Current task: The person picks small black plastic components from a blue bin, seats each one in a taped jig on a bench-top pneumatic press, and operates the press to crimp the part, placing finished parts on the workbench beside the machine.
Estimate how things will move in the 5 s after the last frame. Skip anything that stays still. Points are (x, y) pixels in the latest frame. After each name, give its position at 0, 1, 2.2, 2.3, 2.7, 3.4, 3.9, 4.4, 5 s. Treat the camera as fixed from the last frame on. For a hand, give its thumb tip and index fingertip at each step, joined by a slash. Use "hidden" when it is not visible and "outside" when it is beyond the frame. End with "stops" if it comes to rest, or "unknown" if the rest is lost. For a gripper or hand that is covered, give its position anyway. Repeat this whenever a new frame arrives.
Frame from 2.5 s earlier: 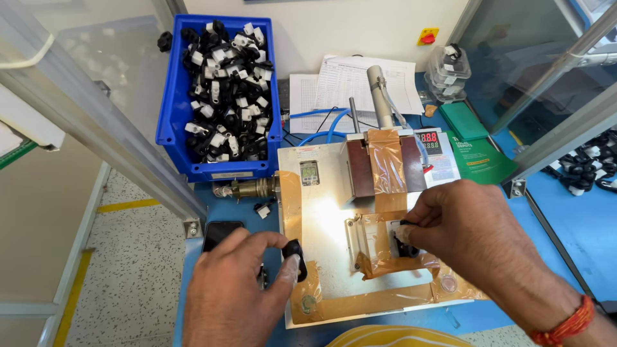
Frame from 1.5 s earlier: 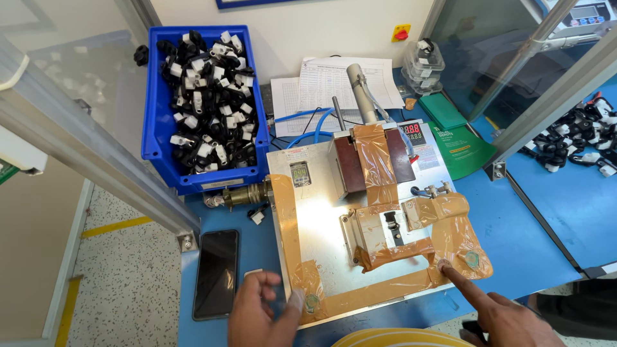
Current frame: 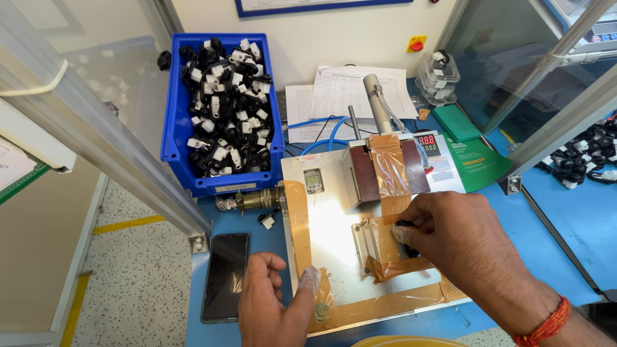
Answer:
small black plastic component: (408, 240) (401, 240) (385, 243) (384, 245) (379, 248) (391, 244) (398, 241) stops
left hand: (316, 272)/(281, 266) (383, 235)/(351, 215) (379, 235)/(335, 218) (377, 236)/(331, 220) (372, 241)/(331, 228) (383, 234)/(340, 219) (390, 234)/(349, 213) (326, 298)/(296, 283) (314, 312)/(280, 305)
right hand: (398, 236)/(405, 226) (473, 274)/(492, 285) (464, 278)/(474, 280) (471, 272)/(483, 276) (457, 291)/(466, 284) (452, 284)/(475, 285) (463, 283)/(483, 283) (443, 287)/(485, 280) (422, 254)/(456, 249)

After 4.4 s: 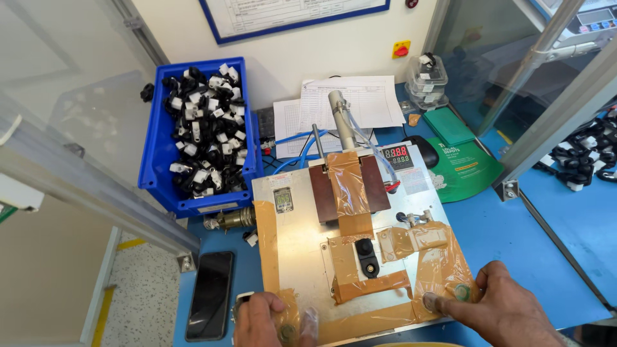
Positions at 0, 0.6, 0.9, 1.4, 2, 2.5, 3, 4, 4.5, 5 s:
left hand: (308, 316)/(278, 301) (302, 329)/(268, 322) (300, 330)/(266, 327) (282, 293)/(248, 289) (312, 293)/(278, 276) (346, 278)/(313, 254) (362, 252)/(326, 225) (343, 263)/(305, 253) (295, 319)/(261, 306) (301, 329)/(265, 313)
right hand: (435, 302)/(482, 294) (392, 271)/(430, 265) (381, 262)/(409, 257) (382, 263)/(408, 262) (458, 281)/(489, 279) (475, 294)/(491, 304) (461, 294)/(479, 294) (427, 301)/(463, 289) (432, 282)/(475, 247) (371, 253)/(380, 238)

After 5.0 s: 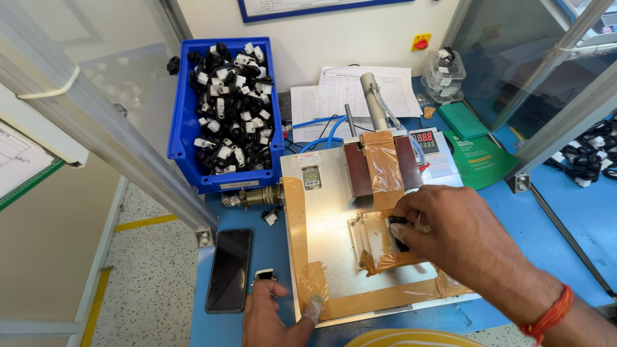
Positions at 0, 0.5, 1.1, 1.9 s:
small black plastic component: (399, 232) (482, 307) (483, 340) (500, 340)
left hand: (316, 306)/(280, 290) (321, 299)/(284, 284) (319, 300)/(288, 283) (323, 301)/(293, 280)
right hand: (397, 231)/(404, 218) (486, 316)/(489, 287) (482, 346)/(470, 278) (489, 335)/(487, 278)

